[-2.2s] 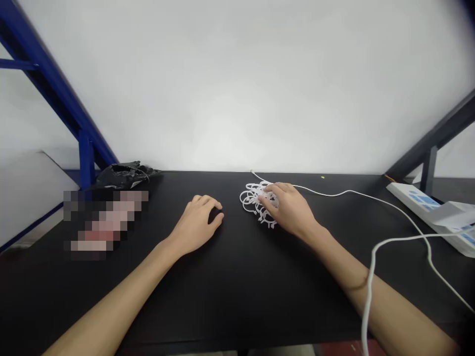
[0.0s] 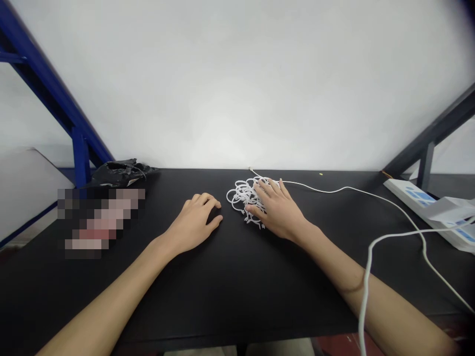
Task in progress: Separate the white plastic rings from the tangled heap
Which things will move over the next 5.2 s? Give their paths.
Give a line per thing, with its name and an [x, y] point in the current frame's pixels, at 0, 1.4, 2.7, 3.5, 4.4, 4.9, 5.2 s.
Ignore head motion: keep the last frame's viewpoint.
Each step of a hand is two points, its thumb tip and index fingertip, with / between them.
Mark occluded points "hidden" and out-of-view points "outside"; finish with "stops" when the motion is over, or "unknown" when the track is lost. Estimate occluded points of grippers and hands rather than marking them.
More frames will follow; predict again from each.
heap of white plastic rings: [251, 198] [258, 199] [263, 195] stops
white plastic ring: hidden hidden hidden [236, 200] [233, 215] stops
left hand: [221, 215]/[221, 211] [223, 216]/[221, 211] [220, 201]/[223, 197] [237, 207]/[238, 198] [231, 205]/[236, 206] [233, 208]/[237, 197] [237, 218]/[239, 200]
right hand: [246, 208]/[254, 185] [243, 216]/[249, 187] [248, 216]/[248, 208] [239, 215]/[241, 203] [243, 215]/[240, 214] [244, 215]/[240, 211] [245, 213]/[240, 208]

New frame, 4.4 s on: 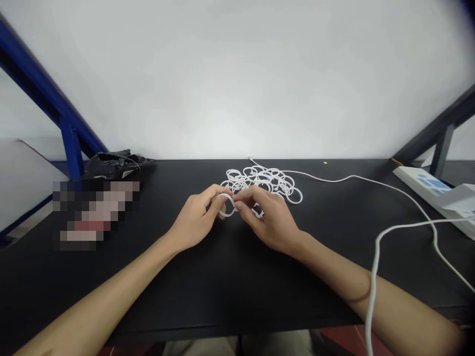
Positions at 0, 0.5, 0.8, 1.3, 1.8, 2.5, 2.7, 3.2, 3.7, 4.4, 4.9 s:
white plastic ring: [226, 205] [228, 205] [230, 203] [229, 205] [225, 204] [171, 181] stops
white plastic ring: hidden hidden hidden hidden hidden [226, 188] [223, 191] [227, 191] [221, 203] [226, 204] [183, 177]
left hand: [227, 195]/[233, 196] [229, 198]/[234, 186] [233, 208]/[236, 190] [233, 213]/[236, 197] [232, 211]/[233, 193] [214, 193]/[223, 182] [221, 199]/[224, 199] [222, 197]/[225, 201] [221, 188]/[223, 200] [236, 213]/[237, 195] [190, 181]/[190, 166]
right hand: [239, 206]/[236, 205] [240, 205]/[236, 201] [241, 203]/[236, 197] [240, 204]/[234, 201] [239, 200]/[232, 194] [242, 200]/[240, 199] [239, 205]/[232, 198] [241, 199]/[237, 182] [237, 206]/[228, 198] [241, 204]/[236, 201] [238, 203]/[239, 189]

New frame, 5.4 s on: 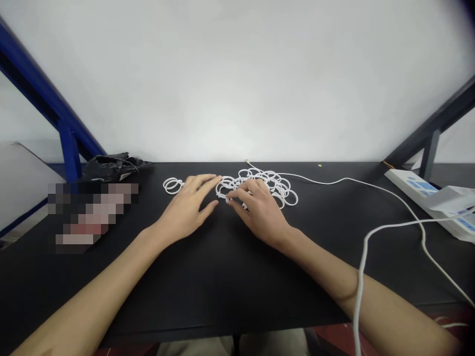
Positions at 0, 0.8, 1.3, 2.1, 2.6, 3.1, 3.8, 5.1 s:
white plastic ring: [235, 200] [222, 207] [183, 181] [174, 189] [174, 189] [174, 189] hidden hidden
white plastic ring: hidden [226, 190] [226, 190] [222, 204] [223, 208] [224, 208] [180, 188] hidden
left hand: [215, 199]/[221, 178] [231, 219]/[226, 201] [193, 184]/[187, 171] [219, 198]/[219, 199] [232, 220]/[223, 220] [231, 218]/[225, 218] [186, 192]/[179, 195] [214, 195]/[215, 196]
right hand: [231, 201]/[229, 198] [235, 207]/[226, 204] [225, 215]/[225, 201] [236, 202]/[229, 201] [232, 206]/[227, 203] [235, 206]/[231, 205] [255, 189]/[256, 183] [244, 195]/[240, 195]

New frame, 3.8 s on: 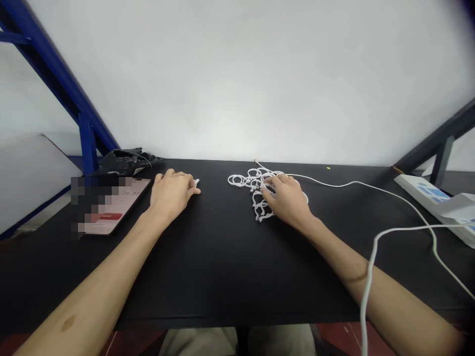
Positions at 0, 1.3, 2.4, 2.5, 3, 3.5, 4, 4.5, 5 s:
white plastic ring: hidden hidden [238, 200] [238, 200] [202, 181] hidden hidden hidden hidden
white plastic ring: hidden hidden hidden hidden hidden [255, 192] [234, 203] [235, 206] [230, 206]
left hand: [198, 188]/[191, 191] [226, 192]/[227, 193] [242, 209]/[238, 209] [242, 210]/[238, 210] [209, 184]/[206, 186] [220, 193]/[222, 178] [239, 212]/[233, 197] [235, 201]/[239, 210] [231, 197]/[240, 206]
right hand: [265, 188]/[265, 183] [256, 194]/[252, 194] [250, 201]/[246, 201] [250, 202]/[246, 202] [259, 197]/[259, 192] [254, 198]/[249, 198] [247, 205]/[242, 202] [246, 205]/[242, 203] [246, 210]/[238, 206]

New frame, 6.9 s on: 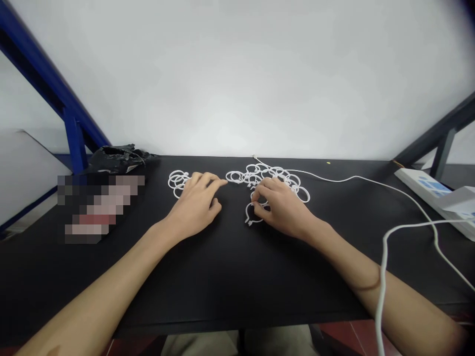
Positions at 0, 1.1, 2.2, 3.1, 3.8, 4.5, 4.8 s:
white plastic ring: [257, 198] [238, 200] [233, 207] [233, 204] [193, 185] hidden hidden
white plastic ring: hidden hidden hidden hidden [256, 204] [231, 204] [232, 206]
left hand: [215, 198]/[229, 183] [233, 199]/[233, 200] [232, 198]/[236, 199] [238, 207]/[242, 195] [206, 183]/[203, 171] [231, 196]/[237, 197] [232, 197]/[239, 193]
right hand: [256, 203]/[255, 204] [250, 204]/[240, 198] [245, 206]/[237, 198] [247, 203]/[242, 203] [257, 194]/[254, 193] [246, 200]/[246, 198] [245, 206]/[237, 202]

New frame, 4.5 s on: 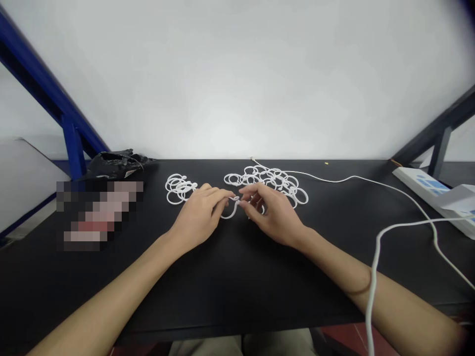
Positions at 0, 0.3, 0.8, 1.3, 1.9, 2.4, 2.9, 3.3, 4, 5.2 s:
white plastic ring: [229, 208] [230, 209] [229, 206] [189, 185] hidden hidden hidden hidden hidden hidden
white plastic ring: hidden hidden hidden [256, 208] [233, 200] [235, 202] [196, 180] hidden hidden hidden
white plastic ring: hidden hidden hidden hidden hidden hidden [259, 194] [245, 193] [234, 197] [192, 178]
left hand: [229, 199]/[235, 200] [230, 200]/[237, 196] [238, 212]/[240, 199] [193, 182]/[192, 170] [232, 205]/[232, 205] [237, 210]/[235, 211] [200, 181]/[201, 180] [209, 185]/[209, 181] [232, 193]/[234, 195] [197, 181]/[193, 168]
right hand: [243, 203]/[243, 201] [242, 209]/[235, 205] [243, 208]/[241, 210] [256, 219]/[246, 209] [247, 203]/[233, 201] [246, 200]/[240, 199] [257, 197]/[258, 192] [252, 200]/[249, 202] [249, 201]/[242, 193] [243, 203]/[238, 193]

